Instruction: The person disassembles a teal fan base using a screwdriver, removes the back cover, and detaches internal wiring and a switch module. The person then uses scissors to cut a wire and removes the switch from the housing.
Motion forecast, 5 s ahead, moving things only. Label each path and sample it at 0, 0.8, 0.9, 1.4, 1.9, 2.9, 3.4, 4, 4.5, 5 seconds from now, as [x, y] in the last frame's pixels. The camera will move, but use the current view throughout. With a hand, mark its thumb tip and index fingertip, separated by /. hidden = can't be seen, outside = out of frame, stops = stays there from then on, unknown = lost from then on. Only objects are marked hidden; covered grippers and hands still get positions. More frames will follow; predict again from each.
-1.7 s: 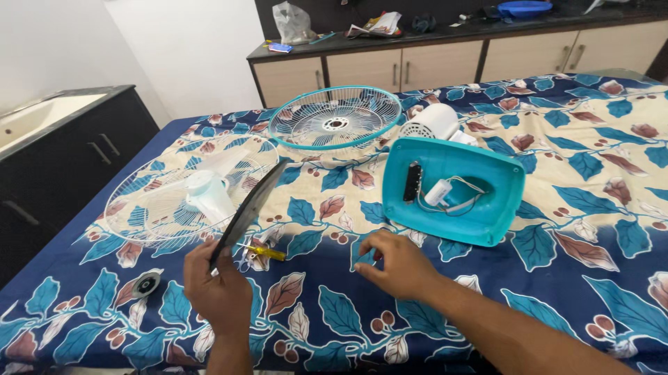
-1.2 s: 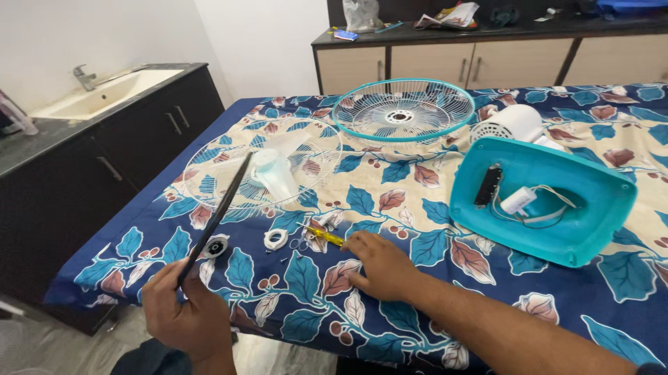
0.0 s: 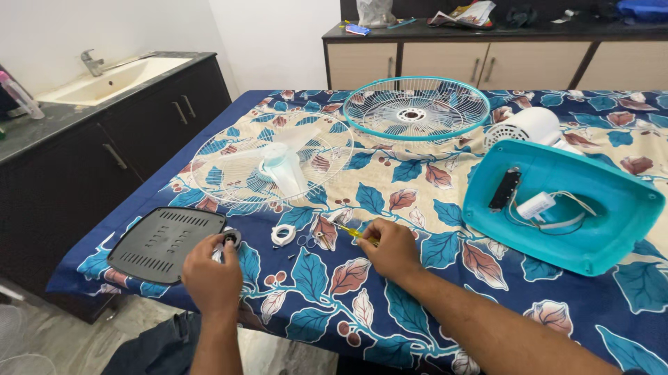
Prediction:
yellow-handled screwdriver: [356, 233] [454, 230] [470, 233] [491, 239] [506, 237] [512, 235] [514, 230] [509, 239] [517, 239] [515, 238]
teal fan base with white motor: [561, 206] [561, 206] [561, 206] [545, 207] [537, 199] [539, 200] [535, 199] stops
left hand: [228, 243]/[220, 237] [455, 242]/[447, 220] [463, 246]/[460, 226] [483, 254]/[483, 230] [497, 248]/[496, 231] [502, 245]/[500, 230] [502, 231]/[498, 231] [511, 246]/[496, 253] [511, 243]/[497, 262] [509, 243]/[493, 256]
right hand: [359, 242]/[368, 240] [449, 254]/[449, 246] [462, 256]/[457, 250] [595, 220]/[630, 209] [576, 226]/[588, 216] stops

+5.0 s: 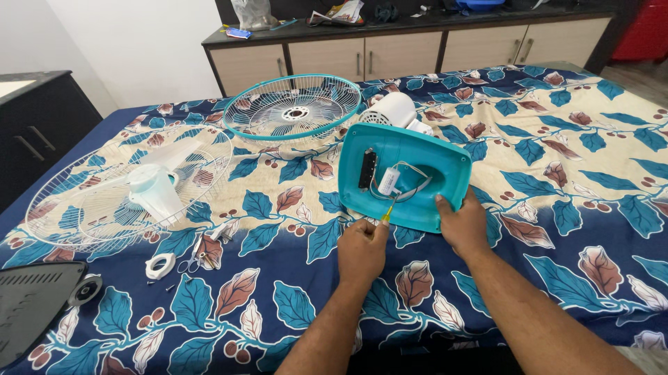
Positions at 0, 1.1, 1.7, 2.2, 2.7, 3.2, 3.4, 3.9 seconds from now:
left hand: [385, 222]/[376, 237] [383, 217]/[368, 227] [386, 231]/[373, 216] [380, 223]/[370, 225] [386, 225]/[372, 227] [383, 225]/[367, 235] [382, 226]/[366, 236] [369, 222]/[361, 217]
right hand: [438, 198]/[447, 187] [421, 205]/[439, 202] [392, 200]/[381, 210] [389, 206]/[372, 210] [396, 204]/[376, 211] [391, 210]/[376, 213] [387, 213]/[378, 214] [381, 217]/[369, 211]

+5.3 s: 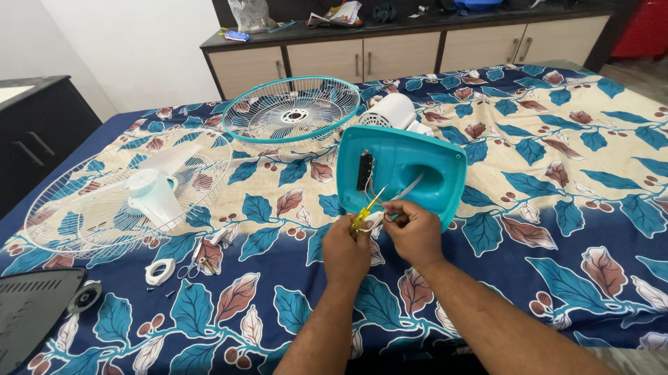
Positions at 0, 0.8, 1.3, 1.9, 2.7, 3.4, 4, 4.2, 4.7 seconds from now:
yellow-handled screwdriver: [363, 215] [301, 212] [312, 218] [302, 231] [296, 240] stops
white cylindrical capacitor: [371, 222] [319, 218] [321, 227] [321, 233] [321, 233] [321, 233] [316, 226] [316, 226] hidden
left hand: [369, 221]/[359, 221] [318, 213]/[313, 216] [319, 227]/[302, 218] [301, 236]/[281, 232] [362, 245]/[358, 242] [263, 233]/[245, 223] [359, 236]/[358, 235] stops
right hand: [383, 217]/[386, 208] [375, 222]/[388, 220] [360, 250]/[366, 244] [360, 248]/[367, 241] [356, 253]/[365, 232] [360, 240]/[363, 225] [366, 235]/[368, 229] stops

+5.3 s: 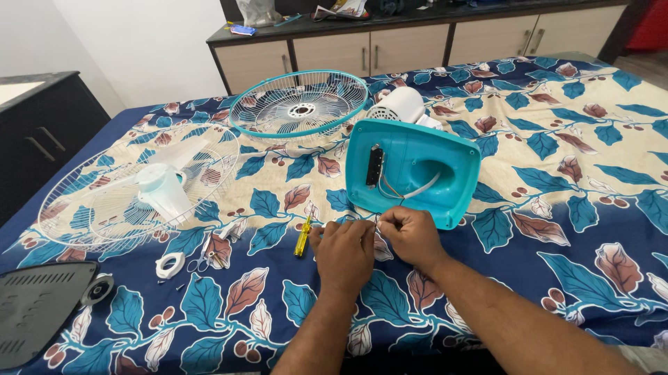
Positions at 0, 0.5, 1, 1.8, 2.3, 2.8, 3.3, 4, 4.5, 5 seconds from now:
white cylindrical capacitor: hidden hidden hidden hidden hidden hidden hidden [336, 242] [258, 256] [213, 251]
left hand: [372, 228]/[370, 228] [372, 228]/[369, 226] [378, 229]/[379, 229] [382, 232]/[380, 232] [382, 232]/[377, 233] [381, 232]/[378, 233] [384, 249]/[354, 196] [323, 236]/[326, 235] [223, 270]/[221, 267] [179, 283]/[178, 282]
right hand: [380, 222]/[380, 224] [388, 221]/[386, 225] [390, 230]/[391, 231] [386, 223]/[394, 229] [384, 229]/[389, 230] [386, 225]/[392, 229] [413, 207]/[400, 228] [331, 268]/[338, 228] [265, 265]/[254, 248] [228, 248]/[212, 246]

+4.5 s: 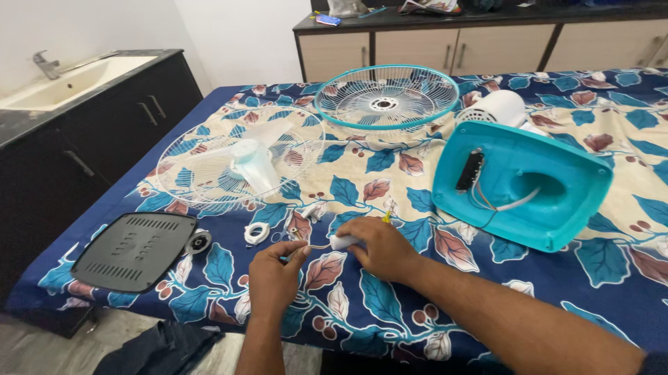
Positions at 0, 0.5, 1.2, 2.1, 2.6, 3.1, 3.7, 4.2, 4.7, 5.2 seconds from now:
yellow-handled screwdriver: [387, 217] [387, 217] [387, 217] [387, 217] [392, 219] [382, 212] [380, 215] [391, 212] [414, 219] [416, 222]
teal fan base with white motor: [520, 185] [520, 185] [520, 185] [520, 185] [520, 185] [520, 185] [506, 190] [512, 188] stops
white cylindrical capacitor: [342, 241] [301, 229] [262, 219] stops
grey-sleeved wire bundle: [500, 208] [500, 208] [500, 208] [500, 208] [500, 208] [500, 208] [500, 208] [500, 208] [512, 209] [483, 184]
left hand: [307, 248]/[304, 246] [268, 253]/[266, 252] [260, 256]/[251, 254] [292, 232]/[284, 229] [404, 224]/[388, 201] [382, 219]/[379, 204] [389, 211]/[380, 203] [397, 218]/[389, 205] [418, 230]/[409, 212] [446, 224]/[436, 213]
right hand: [348, 250]/[340, 233] [313, 229]/[299, 224] [295, 244]/[281, 230] [400, 248]/[397, 240] [499, 223]/[507, 206] [522, 215]/[548, 197] [579, 196]/[571, 201] [583, 194]/[613, 196] [496, 203]/[509, 193] [484, 183]/[486, 185]

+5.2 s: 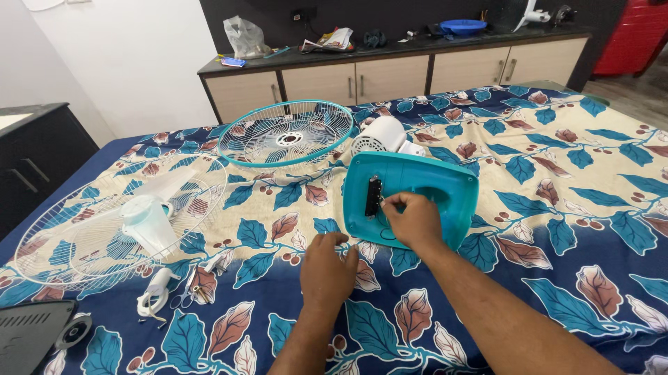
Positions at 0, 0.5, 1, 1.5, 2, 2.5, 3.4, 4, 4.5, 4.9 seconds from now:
grey-sleeved wire bundle: [384, 203] [382, 206] [385, 207] [383, 206] [383, 207] [395, 220] [404, 223] [389, 213] [386, 219] [390, 211]
left hand: [354, 248]/[344, 239] [382, 212]/[379, 207] [384, 212]/[382, 209] [381, 213]/[380, 212] [381, 217]/[381, 216] [390, 235]/[388, 231] [378, 251]/[385, 247] [380, 261]/[392, 255] stops
right hand: [382, 203]/[386, 204] [382, 206]/[384, 204] [385, 197]/[385, 200] [387, 194]/[387, 191] [386, 195]/[384, 194] [398, 214]/[399, 221] [418, 216]/[418, 221] [384, 210]/[386, 207] [390, 218]/[398, 226] [379, 210]/[391, 206]

